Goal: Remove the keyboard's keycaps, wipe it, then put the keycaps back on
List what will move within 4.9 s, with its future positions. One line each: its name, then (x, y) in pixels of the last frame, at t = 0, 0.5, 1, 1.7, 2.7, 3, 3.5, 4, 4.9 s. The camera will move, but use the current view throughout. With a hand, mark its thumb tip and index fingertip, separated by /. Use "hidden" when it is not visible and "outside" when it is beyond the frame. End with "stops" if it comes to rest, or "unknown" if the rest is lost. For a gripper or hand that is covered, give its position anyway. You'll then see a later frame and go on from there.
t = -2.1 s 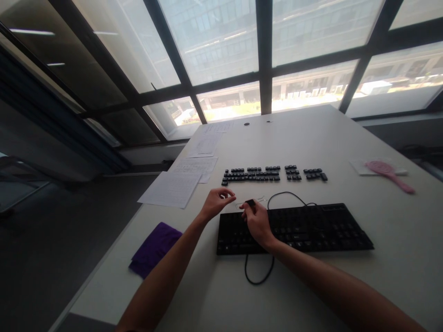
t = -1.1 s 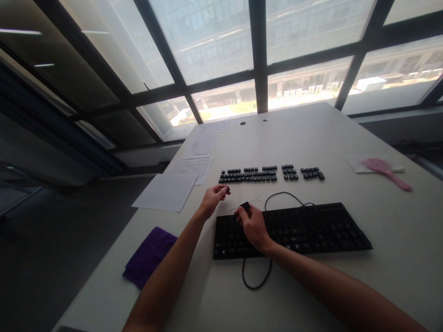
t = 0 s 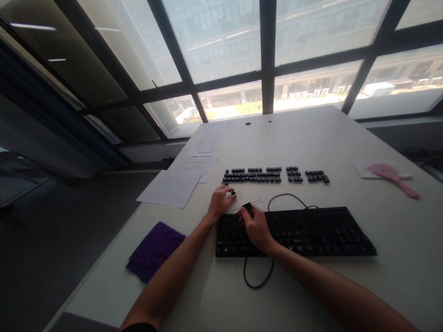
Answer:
wire keycap puller with black handle: (247, 207) (247, 208) (246, 209) (246, 208) (242, 213) (236, 219) (236, 226) (240, 218) (246, 211)
black keycap: (233, 194) (235, 193) (235, 193) (230, 184) stops
left hand: (235, 195)/(235, 191) (236, 195)/(234, 191) (236, 195)/(236, 187) (231, 186)/(232, 183) (224, 227)/(230, 226) (226, 235)/(232, 234) (237, 241)/(238, 237) (232, 234)/(234, 226) (236, 192)/(238, 189)
right hand: (241, 208)/(239, 214) (241, 208)/(239, 215) (240, 208)/(238, 215) (239, 209)/(239, 217) (238, 219)/(238, 221) (235, 226)/(236, 230) (237, 231)/(236, 238) (236, 223)/(236, 228) (241, 215)/(240, 222)

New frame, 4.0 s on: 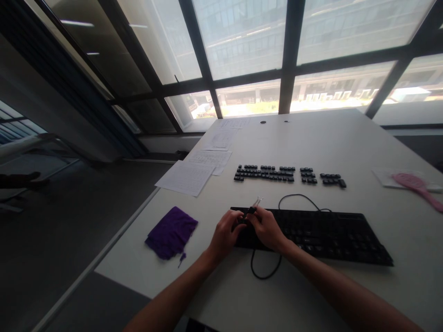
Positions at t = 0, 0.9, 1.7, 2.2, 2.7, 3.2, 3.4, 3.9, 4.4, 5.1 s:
wire keycap puller with black handle: (252, 209) (258, 204) (262, 200) (249, 215) (257, 214) (260, 207) (265, 203) (270, 199) (270, 199) (255, 219)
left hand: (243, 224)/(245, 216) (248, 186)/(249, 184) (245, 180)/(245, 174) (245, 219)/(250, 220) (252, 229)/(253, 225) (251, 222)/(257, 219) (253, 220)/(258, 217) (254, 183)/(253, 182) (250, 179)/(250, 178) (250, 219)/(254, 220)
right hand: (248, 214)/(247, 218) (253, 207)/(252, 214) (257, 204)/(255, 210) (250, 223)/(248, 226) (255, 219)/(255, 225) (256, 212)/(256, 217) (259, 206)/(259, 210) (264, 199)/(263, 205) (264, 199)/(262, 207) (256, 229)/(253, 232)

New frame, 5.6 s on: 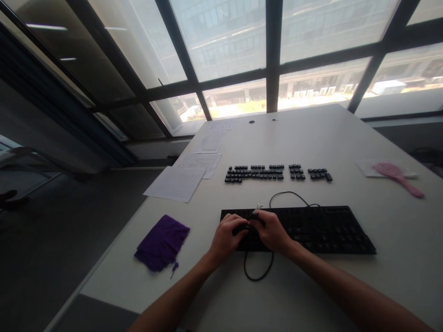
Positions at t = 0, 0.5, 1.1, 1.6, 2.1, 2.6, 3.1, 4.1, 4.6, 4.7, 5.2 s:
wire keycap puller with black handle: (255, 215) (256, 211) (261, 205) (260, 204) (263, 204) (265, 203) (252, 218) (264, 209) (266, 206) stops
left hand: (247, 230)/(250, 224) (246, 227)/(252, 223) (249, 219)/(255, 216) (252, 223)/(257, 220) (247, 185)/(247, 184) (244, 186)/(246, 182) (247, 219)/(253, 219) (253, 223)/(261, 218) (252, 186)/(253, 185) (252, 184)/(253, 184) (247, 184)/(249, 181)
right hand: (252, 220)/(253, 226) (252, 216)/(251, 220) (257, 208)/(255, 212) (257, 208)/(256, 213) (259, 205)/(257, 213) (261, 206)/(261, 211) (255, 228)/(249, 231) (260, 212)/(258, 219) (261, 209)/(259, 216) (261, 209)/(259, 216) (263, 209)/(263, 216)

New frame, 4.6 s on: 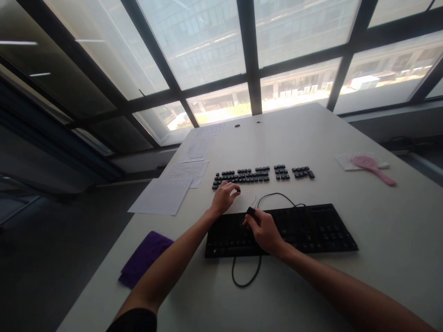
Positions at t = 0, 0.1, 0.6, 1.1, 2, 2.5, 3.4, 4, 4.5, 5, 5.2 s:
wire keycap puller with black handle: (251, 211) (250, 211) (251, 211) (243, 226) (251, 214) (258, 205) (255, 206) (255, 206) (255, 211) (252, 229) (255, 222)
left hand: (239, 192)/(240, 190) (239, 189)/(240, 189) (232, 190)/(234, 187) (240, 234)/(246, 233) (244, 231)/(252, 225) (238, 197)/(240, 193) (242, 191)/(243, 185) (238, 185)/(241, 184) (239, 221)/(247, 220) (253, 242)/(254, 236) (255, 239)/(255, 233)
right hand: (246, 215)/(245, 222) (246, 215)/(245, 223) (248, 215)/(249, 222) (246, 231)/(245, 237) (249, 218)/(249, 225) (252, 208)/(251, 216) (251, 209)/(250, 217) (251, 210)/(250, 217) (251, 216)/(252, 221) (253, 231)/(251, 238) (255, 226)/(254, 232)

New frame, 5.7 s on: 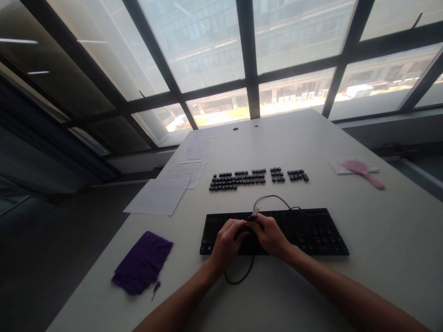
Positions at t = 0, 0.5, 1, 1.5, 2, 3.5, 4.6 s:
wire keycap puller with black handle: (253, 218) (261, 210) (260, 210) (259, 215) (253, 223) (262, 210) (266, 207)
left hand: (246, 232)/(249, 225) (247, 223)/(251, 220) (242, 190)/(242, 189) (241, 207)/(245, 207) (252, 238)/(252, 235) (253, 226)/(259, 225) (246, 189)/(247, 187)
right hand: (250, 222)/(249, 228) (255, 213)/(254, 220) (255, 213)/(253, 221) (255, 218)/(254, 224) (254, 228)/(253, 235) (257, 214)/(256, 220) (260, 209)/(258, 218)

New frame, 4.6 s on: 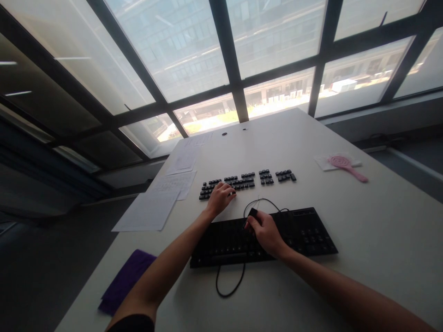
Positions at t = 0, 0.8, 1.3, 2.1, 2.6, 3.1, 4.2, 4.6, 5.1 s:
wire keycap puller with black handle: (253, 213) (245, 228) (252, 224) (254, 215) (259, 210) (258, 211) (252, 234) (259, 224) (261, 221)
left hand: (235, 196)/(236, 194) (242, 231)/(247, 230) (250, 242)/(250, 239) (247, 236)/(251, 236) (251, 231)/(255, 227) (240, 196)/(240, 194) (255, 247)/(255, 244) (257, 238)/(257, 236) (253, 239)/(259, 234)
right hand: (247, 216)/(247, 226) (246, 234)/(246, 240) (250, 230)/(251, 238) (251, 220)/(252, 228) (254, 214)/(255, 222) (254, 213)/(253, 221) (254, 238)/(253, 246) (257, 229)/(257, 236) (256, 226)/(256, 232)

